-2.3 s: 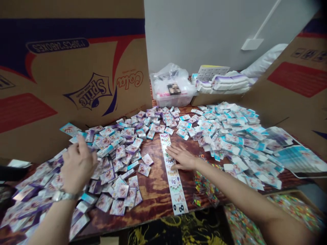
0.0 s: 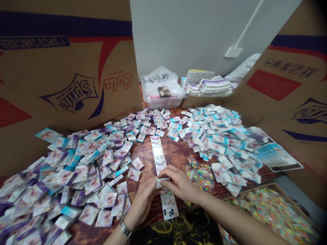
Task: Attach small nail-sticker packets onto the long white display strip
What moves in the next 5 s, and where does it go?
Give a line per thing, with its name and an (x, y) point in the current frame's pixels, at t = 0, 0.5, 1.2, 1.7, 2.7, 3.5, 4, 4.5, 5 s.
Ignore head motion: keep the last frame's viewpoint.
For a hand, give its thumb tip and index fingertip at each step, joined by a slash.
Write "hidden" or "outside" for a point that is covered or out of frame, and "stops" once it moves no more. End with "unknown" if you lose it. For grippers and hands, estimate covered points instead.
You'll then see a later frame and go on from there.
small blue and white box: hidden (174, 137) (169, 175) (153, 183) (153, 184) (153, 181) (156, 180) (154, 178) (154, 182)
small clear packet of colourful pieces: hidden hidden hidden (188, 164) (171, 154) (154, 176) hidden hidden hidden
left hand: (159, 180)/(165, 178) (158, 176)/(156, 168) (164, 184)/(166, 165) (154, 188)/(152, 172) (155, 189)/(153, 174) (152, 187)/(153, 171) (154, 187)/(155, 170) (153, 185)/(151, 167) (154, 187)/(155, 172)
right hand: (162, 182)/(159, 180) (171, 139)/(167, 141) (170, 181)/(171, 182) (190, 162)/(189, 163) (173, 154)/(173, 152) (160, 186)/(153, 185) (156, 176)/(157, 173) (160, 183)/(154, 178) (158, 178)/(154, 175)

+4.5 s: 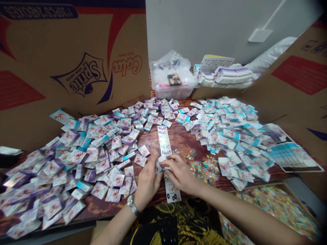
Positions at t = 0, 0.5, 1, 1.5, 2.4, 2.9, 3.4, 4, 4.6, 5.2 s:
white nail-sticker strip: (166, 152) (166, 152) (166, 152) (166, 152) (163, 171) (163, 168) (163, 170) (179, 151) hidden hidden
small purple and white box: hidden hidden hidden hidden hidden hidden hidden hidden (194, 125) (163, 158)
left hand: (159, 172)/(158, 155) (160, 174)/(162, 160) (160, 172)/(158, 156) (152, 167)/(147, 150) (161, 161)/(168, 161) (167, 171)/(169, 168) (161, 165)/(166, 166) (172, 159)/(169, 153) (188, 152)/(188, 148) (170, 164)/(167, 154)
right hand: (166, 170)/(160, 166) (164, 166)/(161, 162) (165, 166)/(160, 163) (164, 165)/(159, 155) (173, 184)/(162, 185) (170, 158)/(164, 154) (168, 173)/(162, 172) (175, 155)/(173, 155) (196, 128)/(194, 128) (185, 156)/(184, 155)

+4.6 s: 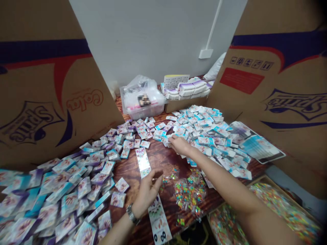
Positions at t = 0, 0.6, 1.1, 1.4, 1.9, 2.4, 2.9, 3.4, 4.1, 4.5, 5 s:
small purple and white box: (168, 141) (137, 192) (134, 208) (139, 200) (134, 206) (136, 203) (138, 204) (135, 205) (134, 209) (135, 210) (136, 206)
small clear packet of colourful pieces: hidden (165, 178) (165, 177) (153, 181) (138, 201) hidden hidden hidden hidden hidden hidden
left hand: (163, 175)/(164, 170) (144, 198)/(141, 184) (139, 211)/(137, 191) (141, 207)/(136, 188) (136, 212)/(136, 193) (134, 211)/(135, 192) (134, 211)/(135, 191) (134, 212)/(134, 192) (137, 213)/(133, 194) (138, 212)/(136, 196) (135, 214)/(137, 197)
right hand: (170, 143)/(169, 143) (165, 177)/(165, 176) (164, 179)/(164, 176) (153, 185)/(154, 182) (143, 204)/(144, 208) (140, 201)/(134, 201) (140, 200)/(141, 191) (141, 208)/(135, 204) (140, 208)/(133, 205) (140, 207)/(135, 205) (135, 203)/(135, 198)

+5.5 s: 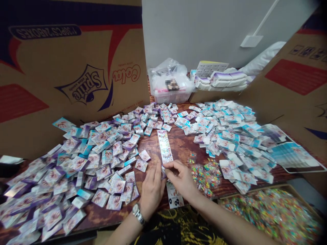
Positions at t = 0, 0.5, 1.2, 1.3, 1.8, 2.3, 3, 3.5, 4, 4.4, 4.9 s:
small purple and white box: (163, 171) (163, 172) (100, 138) (86, 130) hidden hidden hidden hidden hidden hidden hidden
white nail-sticker strip: (167, 158) (167, 158) (167, 158) (167, 158) (169, 170) (166, 173) (165, 173) (171, 166) hidden hidden hidden
small purple and white box: hidden hidden hidden hidden hidden hidden hidden hidden (194, 139) (172, 165) (164, 169)
small clear packet of colourful pieces: hidden hidden hidden hidden hidden hidden hidden hidden hidden (185, 156) (181, 168)
left hand: (162, 177)/(160, 162) (163, 176)/(158, 159) (106, 138)/(89, 122) (114, 140)/(99, 124) (169, 182)/(173, 181) unknown
right hand: (167, 169)/(163, 168) (169, 174)/(166, 160) (171, 157)/(166, 144) (170, 165)/(166, 147) (170, 163)/(165, 160) (175, 166)/(167, 163) (168, 179)/(163, 176) (177, 164)/(176, 165) (197, 143)/(193, 143) (185, 159)/(184, 161) (181, 169)/(181, 166)

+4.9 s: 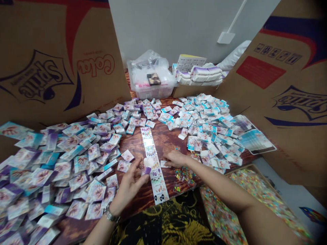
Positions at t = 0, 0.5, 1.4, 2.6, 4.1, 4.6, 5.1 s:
small purple and white box: (146, 168) (147, 167) (147, 171) (151, 169) (144, 172) (21, 142) hidden
small clear packet of colourful pieces: (165, 164) (153, 161) hidden hidden hidden hidden hidden
left hand: (146, 173)/(142, 158) (144, 174)/(144, 160) (147, 177)/(146, 162) (147, 178)/(151, 164) (144, 177)/(138, 159) (47, 138)/(7, 123) (147, 180)/(150, 175)
right hand: (166, 164)/(165, 162) (160, 160)/(156, 155) (155, 166)/(151, 167) (151, 167)/(152, 157) (148, 178)/(142, 162) (153, 155)/(148, 143) (153, 162)/(147, 151)

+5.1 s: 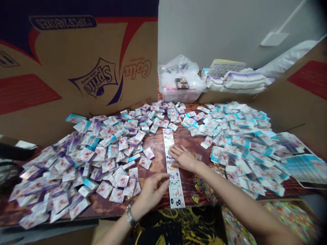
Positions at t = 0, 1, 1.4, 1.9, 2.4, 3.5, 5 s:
white nail-sticker strip: (173, 168) (167, 171) (169, 174) (171, 176) hidden hidden hidden
small blue and white box: hidden hidden hidden hidden (200, 157) (176, 164) (168, 174)
left hand: (170, 180)/(172, 176) (173, 177)/(174, 170) (167, 169)/(171, 167) (173, 174)/(169, 165) (180, 179)/(180, 175) unknown
right hand: (173, 164)/(167, 153) (176, 168)/(169, 164) (172, 181)/(167, 178) (174, 176)/(173, 175) (202, 158)/(199, 156) (179, 175)/(179, 175) (177, 175)/(173, 172)

